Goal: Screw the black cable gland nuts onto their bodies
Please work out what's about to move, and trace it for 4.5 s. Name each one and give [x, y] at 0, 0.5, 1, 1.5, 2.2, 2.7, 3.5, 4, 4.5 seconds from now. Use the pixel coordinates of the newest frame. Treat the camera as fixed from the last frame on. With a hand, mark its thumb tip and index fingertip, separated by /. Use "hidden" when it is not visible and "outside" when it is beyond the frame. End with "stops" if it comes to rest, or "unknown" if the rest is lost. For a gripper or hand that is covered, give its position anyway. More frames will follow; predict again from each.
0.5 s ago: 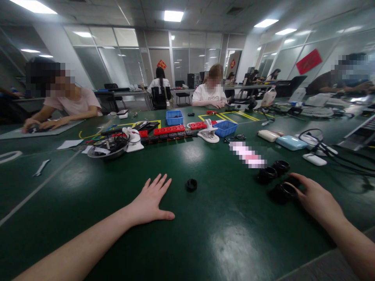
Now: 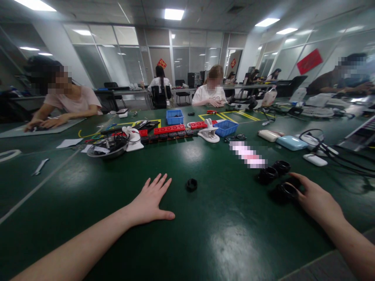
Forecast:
black cable gland nut: [192, 185] [192, 185] [192, 185] [192, 185] [198, 199] [250, 231] [296, 220] [302, 212] hidden

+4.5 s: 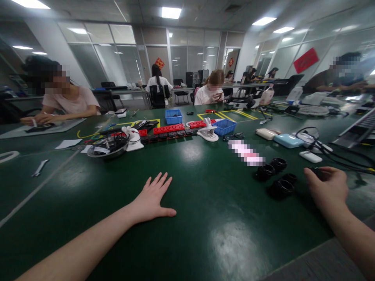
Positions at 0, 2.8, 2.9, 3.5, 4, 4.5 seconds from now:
black cable gland: [265, 173] hidden [265, 170] [236, 175] [194, 173] [174, 164]

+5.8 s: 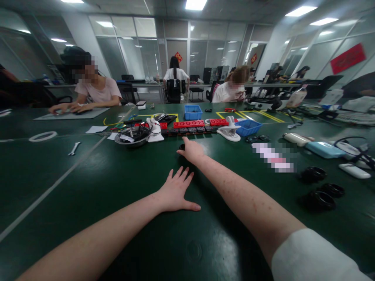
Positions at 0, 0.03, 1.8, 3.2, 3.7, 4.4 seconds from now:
black cable gland: [313, 175] [313, 175] hidden [208, 161] [199, 154] [198, 151]

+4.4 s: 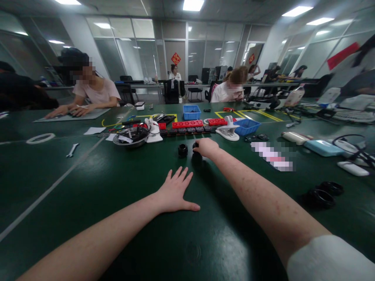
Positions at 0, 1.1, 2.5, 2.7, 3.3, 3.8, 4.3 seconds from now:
black cable gland: [318, 199] [318, 199] [285, 203] [254, 201] [201, 180] [181, 164] [180, 161]
right hand: [195, 149]/[197, 147] [194, 156]/[201, 137] [281, 207]/[271, 195] [254, 207]/[247, 195] [198, 184]/[199, 175] [175, 169]/[180, 162] [174, 165]/[177, 157]

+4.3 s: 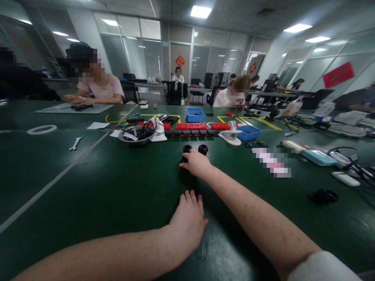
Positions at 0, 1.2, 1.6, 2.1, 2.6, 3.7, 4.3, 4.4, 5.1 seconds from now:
black cable gland nut: [328, 196] [328, 196] [328, 196] [328, 195] [329, 194] [265, 202] [230, 191] [224, 187] [213, 175]
black cable gland body: [322, 199] [322, 199] [322, 199] [322, 198] [322, 197] [262, 206] [228, 194] [223, 191] [212, 179]
right hand: [180, 164]/[183, 157] [183, 169]/[188, 148] [243, 163]/[245, 157] unknown

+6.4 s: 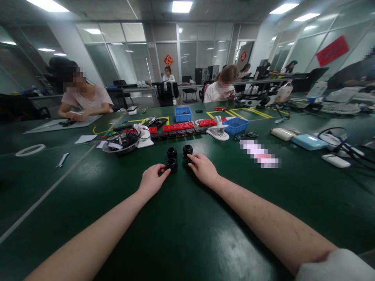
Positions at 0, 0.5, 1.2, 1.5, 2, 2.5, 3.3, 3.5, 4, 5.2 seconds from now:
black cable gland: [172, 153] [172, 153] [172, 153] [172, 153] [170, 153] [157, 160] [153, 192] [164, 210] [206, 244] [191, 196]
left hand: [170, 169]/[166, 169] [174, 170]/[165, 177] [160, 147]/[158, 145] [179, 146]/[176, 146] [174, 152]/[173, 151] [161, 158]/[159, 157] [160, 194]/[158, 190] [175, 218]/[170, 204] [214, 266]/[214, 239] [201, 210]/[189, 196]
right hand: [190, 164]/[188, 155] [189, 164]/[189, 153] [192, 159]/[194, 152] [194, 157]/[194, 153] [195, 157]/[193, 156] [194, 158]/[193, 157] [195, 156]/[195, 155] [196, 156]/[195, 155] [196, 156]/[196, 155] [197, 175]/[194, 169]

